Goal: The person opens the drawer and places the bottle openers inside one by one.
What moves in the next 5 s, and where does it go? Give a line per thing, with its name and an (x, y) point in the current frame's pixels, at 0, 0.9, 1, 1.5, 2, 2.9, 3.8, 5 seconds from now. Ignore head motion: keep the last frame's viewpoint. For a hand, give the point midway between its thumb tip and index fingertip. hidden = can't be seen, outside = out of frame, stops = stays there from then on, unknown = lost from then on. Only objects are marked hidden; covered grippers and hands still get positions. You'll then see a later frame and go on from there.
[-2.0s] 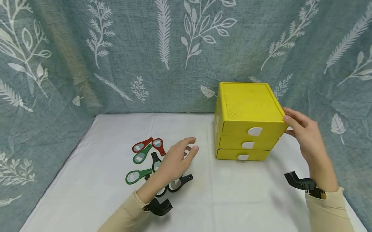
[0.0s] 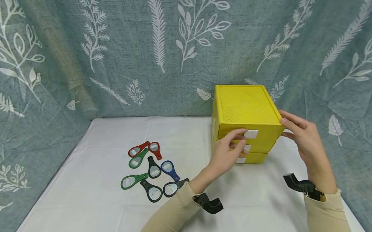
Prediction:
yellow plastic drawer with white handle: (250, 132) (254, 137) (255, 138) (256, 141) (258, 143) (261, 147) (258, 148) (258, 148)
left hand: (237, 135) (241, 142) (242, 143) (244, 148) (245, 152) (248, 157) (212, 178) (166, 187)

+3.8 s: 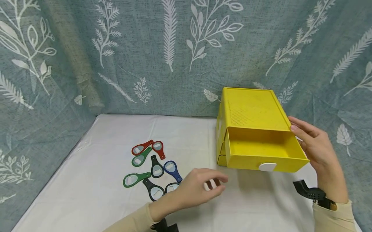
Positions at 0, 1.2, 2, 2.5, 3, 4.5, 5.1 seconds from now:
black bottle opener: (173, 187) (178, 188) (179, 186) (179, 186) (180, 186) (181, 182) (181, 176)
left hand: (218, 180) (169, 188) (167, 185) (168, 185) (169, 183) (170, 181) (170, 176)

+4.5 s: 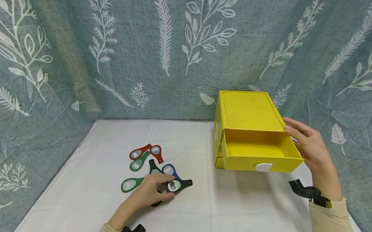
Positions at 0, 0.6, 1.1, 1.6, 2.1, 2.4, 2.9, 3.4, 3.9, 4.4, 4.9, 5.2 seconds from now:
black bottle opener: (179, 185) (179, 179) (186, 164) (208, 142) (236, 133) (247, 134) (248, 151) stops
left hand: (168, 184) (168, 180) (173, 165) (193, 145) (220, 135) (232, 136) (215, 133) (166, 161) (163, 167) stops

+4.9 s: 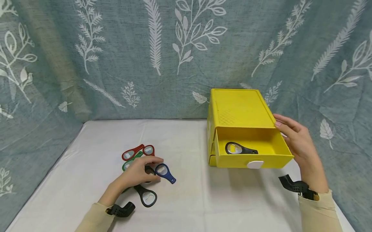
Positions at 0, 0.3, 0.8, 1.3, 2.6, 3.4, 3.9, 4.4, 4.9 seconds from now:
blue bottle opener: (165, 173) (165, 173) (166, 175) (169, 174) (168, 171) (166, 169) (166, 168) (166, 162) (170, 148)
left hand: (156, 168) (157, 169) (157, 170) (158, 170) (158, 169) (157, 166) (157, 166) (156, 162) (159, 150)

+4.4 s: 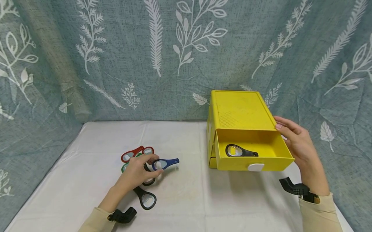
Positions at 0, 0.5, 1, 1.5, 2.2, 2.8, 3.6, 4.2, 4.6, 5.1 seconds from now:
blue bottle opener: (165, 164) (170, 150) (189, 139) (216, 132) (240, 137) (237, 155) stops
left hand: (155, 164) (158, 151) (175, 141) (200, 135) (225, 139) (200, 133) (137, 163) (137, 167) (138, 168) (140, 170)

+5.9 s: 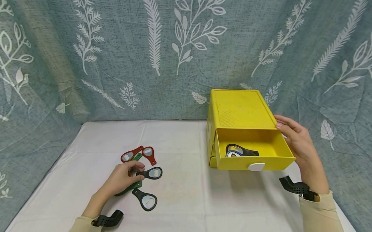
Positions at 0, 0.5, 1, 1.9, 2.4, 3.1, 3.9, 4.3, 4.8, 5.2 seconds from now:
black bottle opener: (151, 173) (150, 171) (149, 172) (149, 170) (148, 165) (161, 150) (207, 137) (232, 135) (248, 134) (241, 142)
left hand: (139, 171) (139, 170) (139, 171) (138, 170) (137, 166) (146, 151) (182, 137) (206, 134) (227, 132) (227, 137)

